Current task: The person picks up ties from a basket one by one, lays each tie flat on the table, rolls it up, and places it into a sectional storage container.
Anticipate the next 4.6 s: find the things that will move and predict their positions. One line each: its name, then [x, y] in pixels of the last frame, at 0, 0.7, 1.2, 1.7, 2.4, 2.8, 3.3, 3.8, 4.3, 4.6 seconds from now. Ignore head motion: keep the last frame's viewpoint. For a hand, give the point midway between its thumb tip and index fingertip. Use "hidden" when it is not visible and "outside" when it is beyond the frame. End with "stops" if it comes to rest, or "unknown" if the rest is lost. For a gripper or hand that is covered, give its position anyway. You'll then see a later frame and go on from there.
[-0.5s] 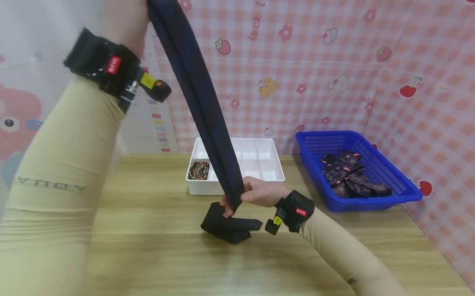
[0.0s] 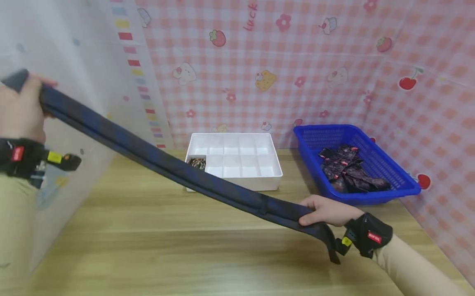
dark navy necktie: [189, 177] [241, 228] [240, 227] [242, 224] [244, 226] [243, 226] [241, 227] [248, 226] [280, 227] [280, 227]
left hand: [67, 95] [133, 217] [128, 218] [135, 215] [131, 220] [132, 220] [130, 219] [135, 213] [163, 211] [171, 217]
right hand: [294, 219] [331, 219] [342, 226] [343, 219] [349, 223] [349, 221] [343, 223] [323, 218] [178, 212] [167, 218]

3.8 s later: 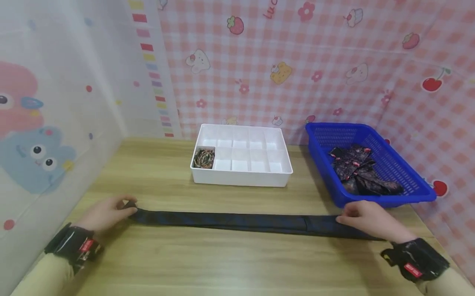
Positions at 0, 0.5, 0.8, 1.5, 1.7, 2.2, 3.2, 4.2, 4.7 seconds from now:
dark navy necktie: [256, 223] [288, 225] [289, 225] [286, 225] [284, 226] [285, 226] [290, 224] [282, 223] [298, 224]
left hand: [143, 202] [172, 202] [179, 209] [161, 220] [160, 222] [173, 206] [191, 216] [185, 207] [217, 210]
right hand: [333, 219] [187, 204] [175, 210] [176, 219] [177, 225] [181, 226] [205, 217] [193, 218] [211, 213]

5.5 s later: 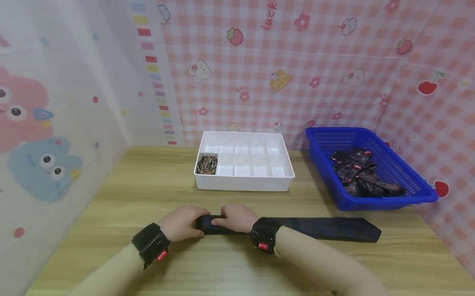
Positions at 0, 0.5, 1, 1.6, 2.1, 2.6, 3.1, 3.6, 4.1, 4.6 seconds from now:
dark navy necktie: [297, 227] [290, 226] [305, 225] [299, 226] [300, 226] [306, 226] [258, 225] [255, 226] [236, 226] [228, 220]
left hand: [207, 222] [203, 212] [224, 215] [219, 225] [219, 225] [236, 209] [243, 217] [245, 223] [229, 222] [225, 200]
right hand: [218, 219] [209, 220] [228, 217] [234, 220] [233, 221] [237, 213] [259, 219] [259, 221] [241, 222] [233, 212]

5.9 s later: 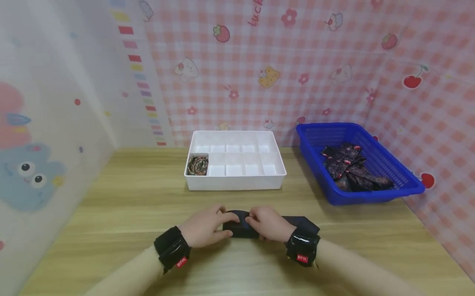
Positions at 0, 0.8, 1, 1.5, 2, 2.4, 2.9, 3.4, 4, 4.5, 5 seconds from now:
dark navy necktie: [237, 224] [233, 220] [239, 218] [247, 218] [236, 217] [252, 213] [262, 210] [262, 217] [260, 224] [236, 221] [227, 218]
left hand: [235, 224] [233, 208] [238, 213] [243, 216] [225, 211] [243, 200] [263, 196] [263, 204] [255, 223] [233, 221] [230, 207]
right hand: [247, 219] [232, 204] [242, 210] [251, 214] [243, 208] [252, 202] [272, 203] [267, 214] [254, 227] [241, 213] [253, 175]

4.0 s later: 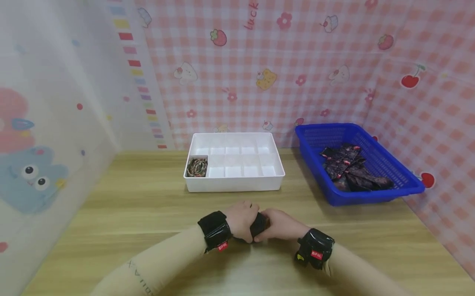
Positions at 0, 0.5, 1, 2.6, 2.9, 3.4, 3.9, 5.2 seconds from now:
dark navy necktie: [258, 224] [234, 222] [225, 219] [220, 166] [218, 168] stops
dark floral necktie: [341, 160] [341, 160] [341, 160] [341, 160] [341, 160] [337, 162] [334, 164] [230, 165]
left hand: [254, 224] [231, 222] [229, 208] [221, 166] [222, 160] [226, 162] [225, 163] [160, 117]
right hand: [253, 228] [240, 214] [251, 176] stops

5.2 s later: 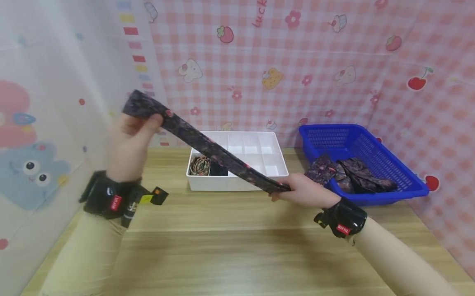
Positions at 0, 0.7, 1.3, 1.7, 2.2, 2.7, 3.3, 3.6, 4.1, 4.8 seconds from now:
dark floral necktie: [237, 166] [228, 211] [247, 229] [257, 233] [251, 234] [253, 233] [260, 230] [259, 230] [262, 230] [265, 231]
left hand: [168, 116] [112, 167] [131, 215] [133, 222] [131, 228] [135, 222] [146, 225] [140, 229] [150, 223] [149, 234]
right hand: [269, 194] [307, 233] [337, 220] [360, 215] [349, 228] [362, 226] [372, 223] [367, 225] [371, 225] [300, 229]

